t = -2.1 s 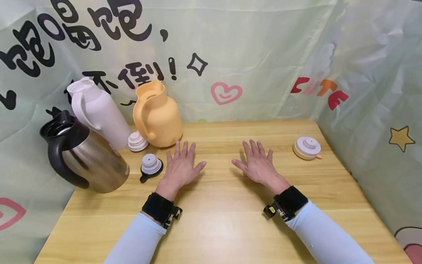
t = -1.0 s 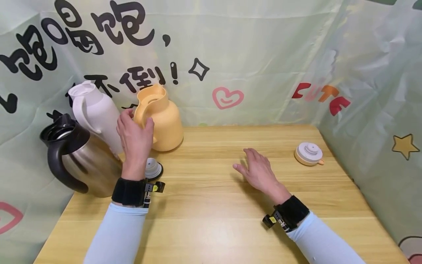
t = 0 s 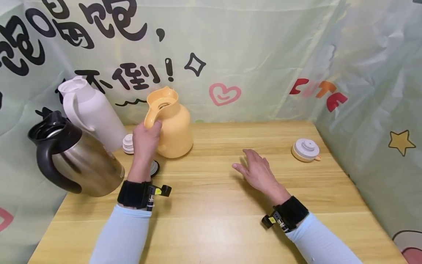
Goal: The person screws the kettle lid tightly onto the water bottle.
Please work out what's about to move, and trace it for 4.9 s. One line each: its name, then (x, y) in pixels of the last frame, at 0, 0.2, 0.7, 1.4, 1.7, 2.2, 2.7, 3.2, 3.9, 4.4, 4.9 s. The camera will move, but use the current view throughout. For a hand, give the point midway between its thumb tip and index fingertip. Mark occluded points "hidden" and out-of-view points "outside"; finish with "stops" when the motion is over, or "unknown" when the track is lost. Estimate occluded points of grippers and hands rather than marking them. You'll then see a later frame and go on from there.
orange thermos jug: (171, 125) (182, 130) (206, 142) (211, 145) stops
orange and white screw lid: (306, 150) (306, 150) (306, 150) (306, 150) (306, 150) (304, 149) (304, 148) (287, 139) (247, 121) (244, 113) (230, 104)
left hand: (163, 123) (173, 128) (195, 142) (199, 149) (199, 149) (201, 148) (200, 149) (202, 151) stops
right hand: (243, 157) (244, 156) (243, 157) (252, 155) (277, 151) (311, 148) (310, 151) (294, 139) (251, 123) (251, 108) (234, 98)

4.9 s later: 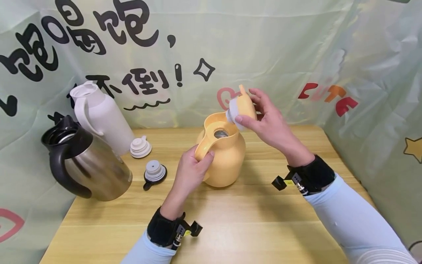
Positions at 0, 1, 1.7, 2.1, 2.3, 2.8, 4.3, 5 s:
orange and white screw lid: (241, 109) (224, 120) (224, 123) stops
left hand: (215, 157) (231, 166) stops
right hand: (245, 103) (222, 119) (222, 124) (225, 124) (227, 122) stops

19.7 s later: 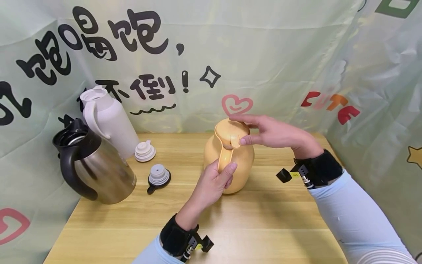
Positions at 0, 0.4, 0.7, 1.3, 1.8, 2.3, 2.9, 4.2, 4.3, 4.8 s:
orange thermos jug: (229, 159) (229, 159) (229, 159) (229, 159) (230, 158) (230, 158) (230, 148) (244, 148) (248, 147) (277, 139)
orange and white screw lid: (231, 131) (232, 131) (232, 131) (232, 131) (232, 131) (232, 130) (233, 122) (248, 121) (252, 120) (287, 113)
left hand: (238, 171) (238, 171) (237, 171) (238, 170) (239, 170) (240, 170) (241, 152) (235, 179) (235, 180) (234, 184)
right hand: (238, 131) (237, 131) (234, 129) (233, 130) (234, 130) (239, 129) (247, 140) (260, 147) (265, 146) (297, 135)

